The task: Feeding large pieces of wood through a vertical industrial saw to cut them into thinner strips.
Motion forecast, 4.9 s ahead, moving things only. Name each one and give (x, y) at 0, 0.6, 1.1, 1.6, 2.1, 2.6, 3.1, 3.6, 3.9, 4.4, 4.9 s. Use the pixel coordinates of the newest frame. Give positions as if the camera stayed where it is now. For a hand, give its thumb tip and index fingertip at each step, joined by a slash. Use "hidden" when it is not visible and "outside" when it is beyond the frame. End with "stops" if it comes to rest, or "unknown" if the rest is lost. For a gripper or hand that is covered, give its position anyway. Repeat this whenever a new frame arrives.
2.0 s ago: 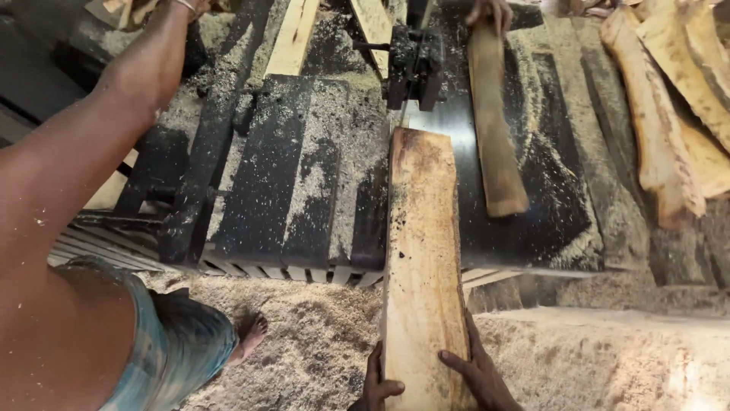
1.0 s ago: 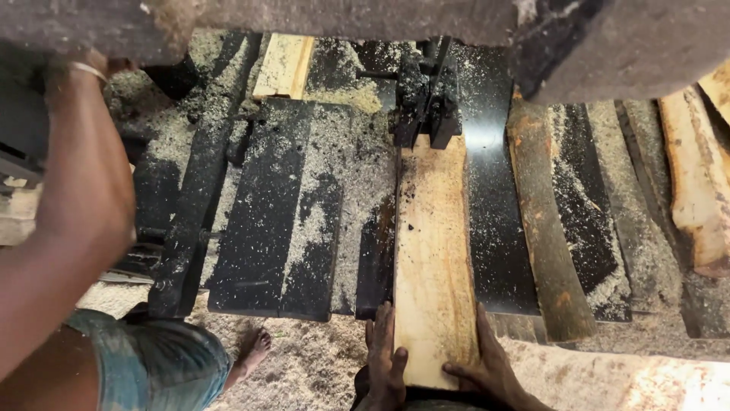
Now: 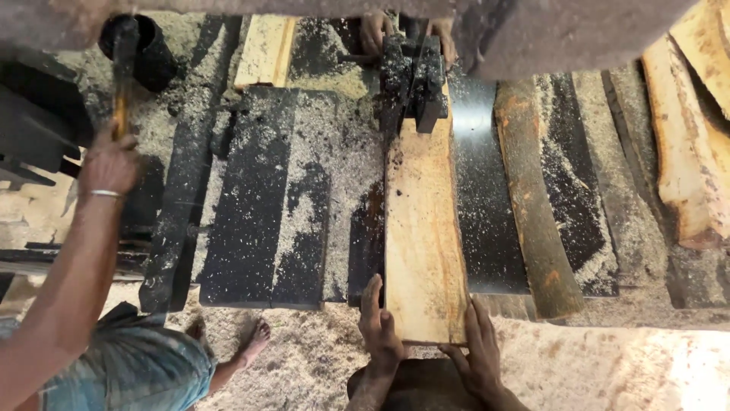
wide thick pale timber slab: (424, 200) (422, 164) (429, 131) (584, 176) (584, 176) (584, 176) (584, 176) (584, 176) (584, 176) (567, 220) (489, 405)
bark-covered offcut slab: (532, 194) (532, 194) (532, 194) (526, 260) outside (438, 391) (409, 301) (418, 204) (407, 177) (404, 107) (404, 107)
left hand: (384, 311)/(378, 280) (379, 252)/(372, 227) (355, 164)/(372, 157) (451, 325)/(434, 305) outside outside (316, 225)/(302, 198) (329, 208)/(319, 195) (418, 264)/(380, 229) (510, 254)/(476, 227) outside/(416, 401)
right hand: (442, 347)/(473, 305) (446, 292)/(468, 254) (438, 208)/(468, 168) (455, 327)/(485, 300) (447, 350)/(457, 333) (424, 344)/(452, 310) (397, 267)/(417, 242) (429, 271)/(439, 237) (550, 196)/(594, 170) (534, 256)/(551, 257) outside/(502, 401)

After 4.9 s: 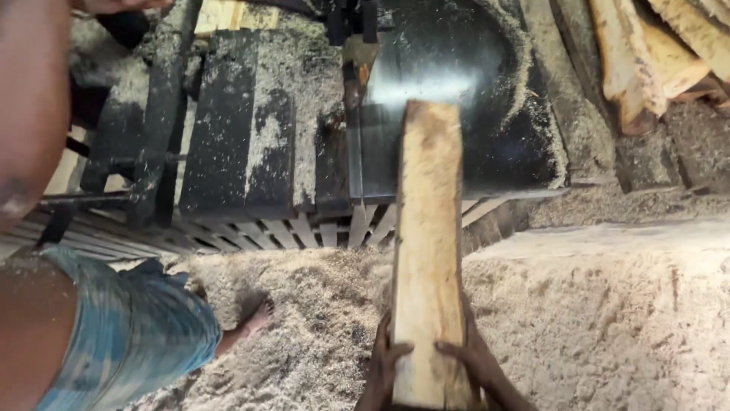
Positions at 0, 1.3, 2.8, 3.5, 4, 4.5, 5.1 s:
wide thick pale timber slab: (430, 251) (366, 152) (379, 150) (384, 146) (377, 78) (505, 80) (505, 80)
long curved pale wood strip: hidden outside outside outside outside outside (446, 250)
left hand: (410, 343)/(391, 310) (216, 56)/(213, 64) (353, 219)/(357, 207) (360, 174)/(356, 169) (339, 118)/(334, 114) (374, 206)/(350, 190) (369, 320)/(354, 282)
right hand: (434, 343)/(464, 293) (404, 253)/(423, 230) (393, 240)/(410, 216) (389, 187)/(405, 170) (435, 116)/(458, 86) (515, 130)/(546, 101) (419, 344)/(454, 294)

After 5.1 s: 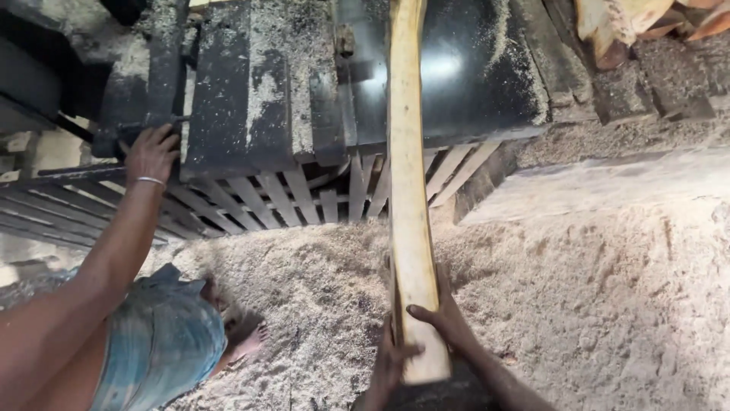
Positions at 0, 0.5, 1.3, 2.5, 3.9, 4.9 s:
wide thick pale timber slab: (480, 60) (480, 60) (480, 60) (480, 60) (408, 215) (359, 157)
long curved pale wood strip: (408, 188) (377, 240) (349, 165) (355, 70) (456, 42) (456, 42)
left hand: (364, 294)/(349, 262) (164, 145)/(158, 126) (156, 175)/(164, 158) (159, 194)/(177, 181) (148, 178)/(151, 158) (146, 192)/(155, 172)
right hand: (412, 311)/(443, 264) outside/(429, 361) (378, 358)/(408, 306) (355, 212)/(382, 176) (405, 290)/(443, 243) (364, 216)/(394, 188)

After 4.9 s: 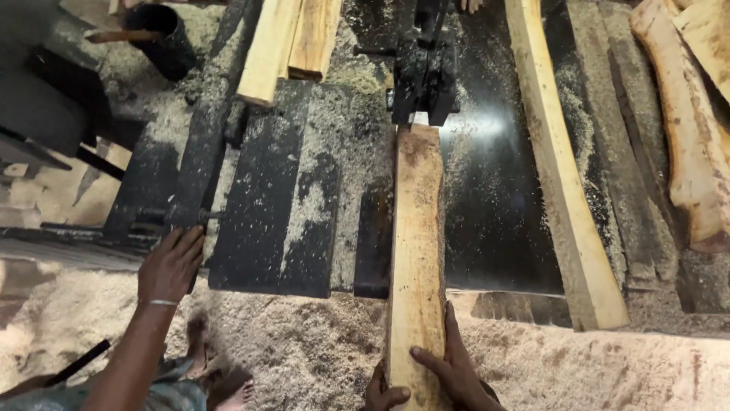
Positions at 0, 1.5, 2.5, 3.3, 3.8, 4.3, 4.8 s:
wide thick pale timber slab: (417, 268) (421, 235) (418, 161) (536, 148) stops
long curved pale wood strip: (559, 160) (559, 160) (559, 160) (481, 381) outside outside (429, 371)
left hand: (160, 250)/(174, 225) (163, 260)/(169, 233) (154, 252)/(180, 225) (141, 197)/(190, 185) (141, 171)/(176, 158) (171, 194)/(192, 182) (164, 242)/(167, 211)
right hand: (413, 347)/(447, 302) (420, 344)/(452, 294) (435, 223)/(460, 187) outside/(472, 381) outside outside outside/(425, 380)

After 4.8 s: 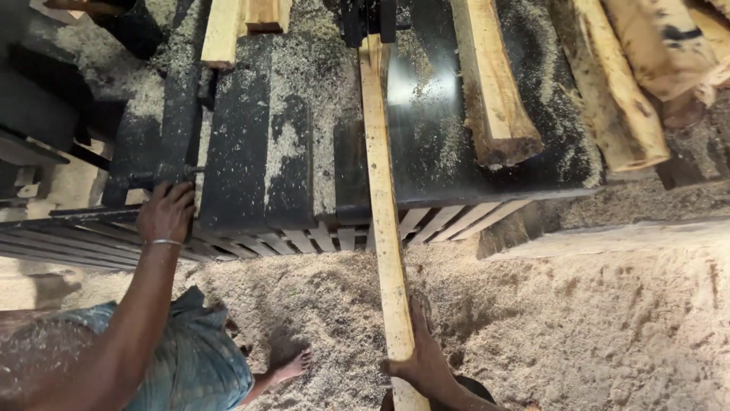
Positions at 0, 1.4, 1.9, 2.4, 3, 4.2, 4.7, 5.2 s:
wide thick pale timber slab: (490, 74) (490, 74) (490, 74) (465, 108) (402, 255) (377, 154) (377, 150) (369, 110)
long curved pale wood strip: (386, 223) (398, 135) (387, 107) (235, 0) stops
left hand: (166, 210)/(165, 182) (182, 225)/(180, 197) (187, 223)/(181, 194) (153, 198)/(170, 174) (174, 204)/(171, 176) (173, 223)/(173, 194) (174, 226)/(170, 199) (152, 223)/(173, 202)
right hand: (382, 368)/(417, 293) (389, 217)/(410, 189) (434, 141)/(466, 93) (447, 181)/(491, 151) (399, 334)/(434, 280) (378, 219)/(408, 182) (405, 263)/(421, 229) (411, 229)/(426, 206)

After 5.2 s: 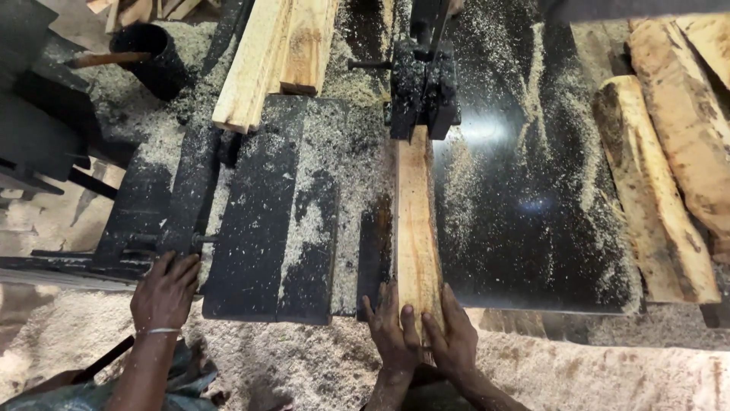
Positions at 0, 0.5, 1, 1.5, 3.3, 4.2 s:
wide thick pale timber slab: (416, 223) (441, 166) (522, 143) stops
short debarked yellow log: (652, 188) (652, 188) (652, 188) (607, 196) (482, 312) (470, 347)
left hand: (140, 271)/(167, 246) (174, 249)/(193, 234) (374, 228)/(350, 211) (438, 290)/(412, 256) outside (421, 396)/(422, 402)
right hand: (429, 314)/(447, 286) (429, 237)/(445, 218) (535, 196)/(582, 178) (535, 260)/(588, 242) (447, 359)/(479, 329) outside

